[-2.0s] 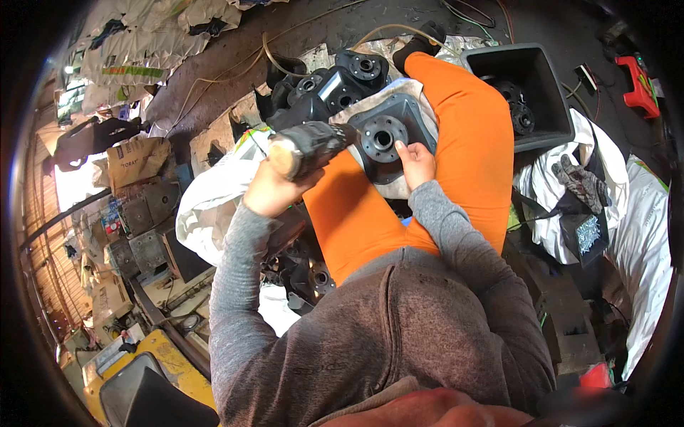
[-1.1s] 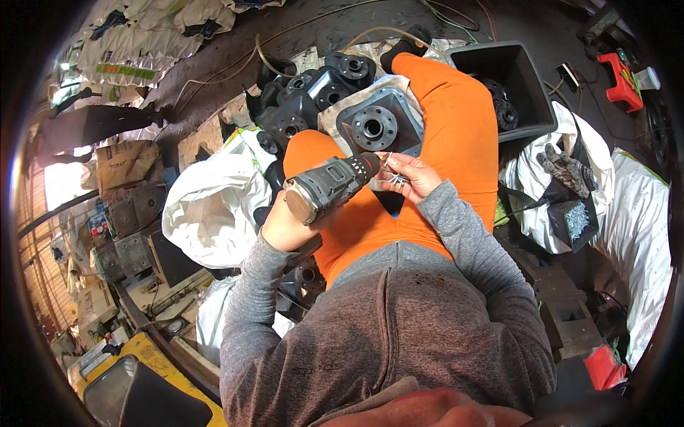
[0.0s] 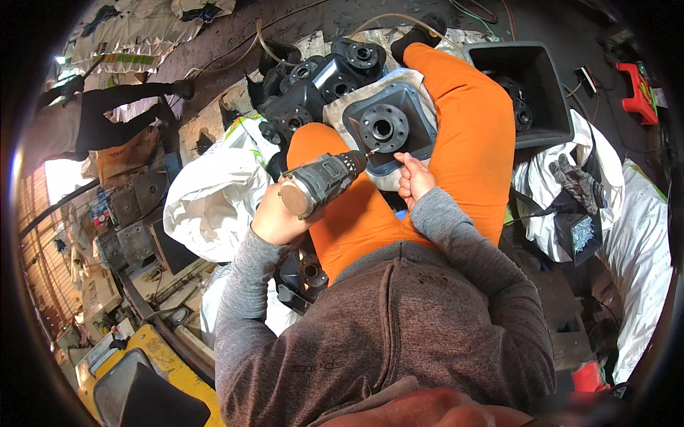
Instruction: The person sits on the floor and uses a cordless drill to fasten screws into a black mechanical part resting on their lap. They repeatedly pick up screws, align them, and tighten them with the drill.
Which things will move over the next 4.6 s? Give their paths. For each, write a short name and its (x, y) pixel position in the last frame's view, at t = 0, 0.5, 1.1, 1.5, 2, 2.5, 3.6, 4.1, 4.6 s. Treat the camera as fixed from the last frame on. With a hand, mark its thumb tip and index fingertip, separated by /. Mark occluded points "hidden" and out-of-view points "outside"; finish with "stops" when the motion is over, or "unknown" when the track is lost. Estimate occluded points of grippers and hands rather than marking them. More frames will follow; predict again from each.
grey cordless drill: (318, 181) (335, 159) (335, 157) (335, 204) (336, 214) (327, 208) (333, 163) (355, 145) (358, 153)
left hand: (323, 208)/(323, 168) (329, 183)/(329, 156) (333, 184)/(332, 166) (342, 230)/(341, 192) (344, 235)/(344, 205) (336, 231)/(336, 199) (340, 191)/(342, 163) (350, 174)/(353, 144) (352, 178)/(354, 153)
right hand: (403, 154)/(396, 155) (395, 143)/(393, 152) (392, 146)/(391, 154) (412, 153)/(393, 153) (415, 155)/(389, 155) (403, 160)/(395, 157) (389, 165)/(385, 160) (382, 161)/(376, 154) (384, 160)/(379, 159)

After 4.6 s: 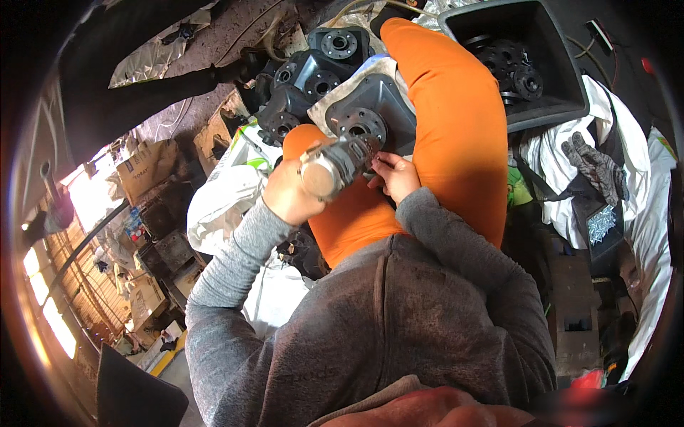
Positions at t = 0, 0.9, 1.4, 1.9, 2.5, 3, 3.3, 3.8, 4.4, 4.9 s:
grey cordless drill: (333, 168) (316, 210) (342, 228) (304, 148) (314, 157) (325, 144) (355, 226) (331, 231) stops
black plastic horn with round flange: (370, 120) (367, 124) (367, 124) (376, 117) (375, 121) (376, 115) (377, 115) (251, 184) (293, 226) (293, 226)
left hand: (330, 194)/(330, 167) (328, 244)/(316, 214) (325, 245)/(327, 206) (312, 179)/(305, 152) (300, 179)/(310, 147) (322, 174)/(315, 147) (346, 249)/(341, 203) (259, 206)/(260, 193) (264, 184)/(260, 184) (280, 162)/(277, 165)
right hand: (373, 159)/(370, 157) (386, 147)/(382, 151) (382, 148)/(381, 153) (378, 133)/(380, 141) (375, 143)/(373, 158) (378, 139)/(373, 148) (390, 121)/(394, 132) (318, 164)/(323, 165) (527, 78)/(503, 75) (541, 79)/(521, 77)

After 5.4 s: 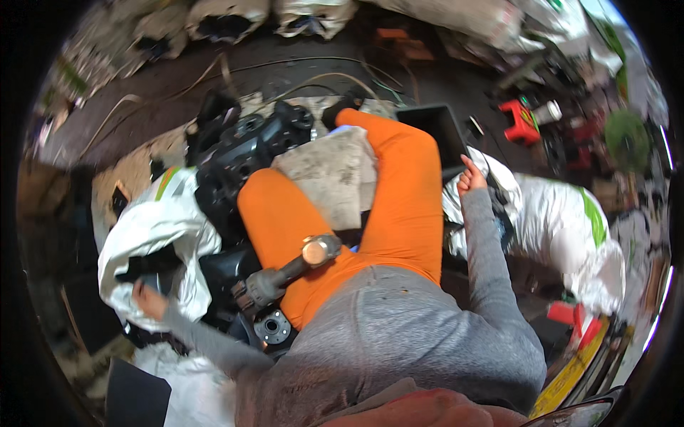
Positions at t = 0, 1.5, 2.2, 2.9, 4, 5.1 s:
grey cordless drill: (291, 271) (312, 272) (316, 273) (341, 243) (327, 255) (294, 201)
black square plastic horn: (156, 278) (333, 183) stops
round black flange with holes: hidden (416, 122) (340, 178) (341, 178) (341, 178) (330, 186)
handful of silver screws: hidden hidden hidden (375, 192) (377, 207) hidden
left hand: (144, 287)/(139, 280) (304, 290)/(300, 254) (313, 287)/(308, 251) (352, 261)/(348, 220) (333, 272)/(327, 225) (306, 223)/(295, 193)
right hand: (469, 158)/(462, 155) (419, 132)/(417, 127) (344, 190)/(342, 183) (381, 179)/(366, 165) (367, 201)/(347, 189) (344, 179)/(343, 183)

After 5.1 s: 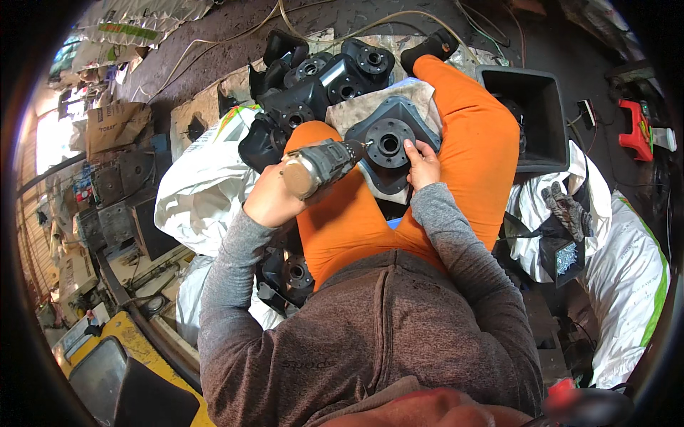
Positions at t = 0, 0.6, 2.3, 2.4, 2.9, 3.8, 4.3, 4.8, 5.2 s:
grey cordless drill: (318, 168) (311, 155) (332, 160) (322, 164) (338, 224) (338, 231) (347, 238) (328, 190) (352, 179)
handful of silver screws: hidden hidden hidden hidden (421, 186) (408, 191) (405, 193) hidden hidden
left hand: (323, 195)/(320, 160) (318, 186)/(317, 162) (329, 185)/(327, 161) (330, 188)/(328, 165) (345, 253)/(351, 216) (341, 253)/(347, 215) (344, 251)/(354, 209) (332, 215)/(333, 182) (336, 198)/(347, 164)
right hand: (405, 140)/(408, 143) (393, 148)/(392, 151) (405, 151)/(408, 151) (407, 151)/(410, 150) (428, 171)/(416, 155) (412, 170)/(402, 162) (411, 176)/(397, 166) (405, 156)/(401, 161) (401, 157)/(397, 163)

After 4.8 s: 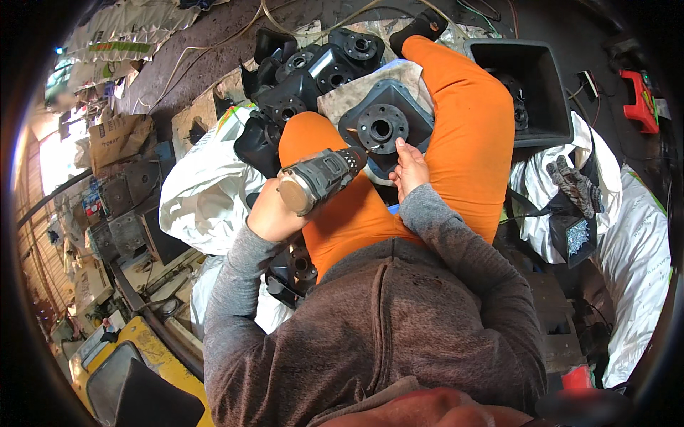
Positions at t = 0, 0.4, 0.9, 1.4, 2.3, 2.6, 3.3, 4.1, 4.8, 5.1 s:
grey cordless drill: (317, 179) (343, 165) (353, 174) (336, 210) (357, 243) (335, 194) (337, 186) (344, 146) (375, 151) (370, 140)
left hand: (323, 204)/(322, 171) (326, 187)/(335, 152) (339, 193)/(351, 161) (339, 233)/(342, 190) (337, 245)/(353, 205) (339, 222)/(341, 180) (336, 215)/(343, 169) (339, 177)/(341, 145) (362, 174)/(373, 127) (354, 168)/(363, 132)
right hand: (399, 140)/(396, 145) (396, 141)/(392, 148) (393, 146)/(390, 153) (403, 163)/(396, 152) (404, 163)/(398, 153) (408, 162)/(401, 149) (406, 155)/(397, 143) (398, 152)/(392, 151) (389, 149)/(379, 154) (388, 147)/(380, 149)

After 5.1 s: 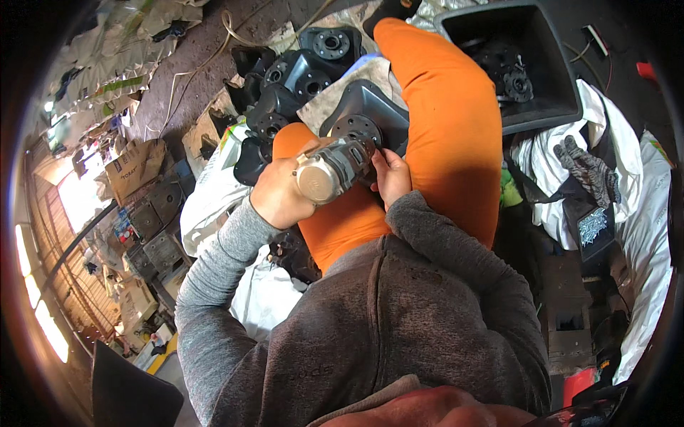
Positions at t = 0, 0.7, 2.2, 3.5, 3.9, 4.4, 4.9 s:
grey cordless drill: (332, 169) (301, 253) (299, 157) (319, 251) stops
black square plastic horn: (363, 121) (357, 132) (365, 124) (228, 239) (205, 111) (186, 181) (186, 181)
round black flange with holes: (356, 136) (354, 138) (356, 142) (264, 207) (227, 81) (193, 137) (193, 137)
left hand: (325, 196)/(328, 157) (320, 264)/(311, 227) (303, 178)/(308, 138) (267, 223)/(260, 192) (219, 103)/(218, 102) (247, 112)/(250, 107) (258, 170)/(263, 176)
right hand: (373, 151)/(368, 151) (386, 168)/(373, 153) (370, 143)/(370, 153) (306, 164)/(305, 157) (465, 92)/(451, 81) (531, 81)/(500, 79) (508, 57)/(484, 57)

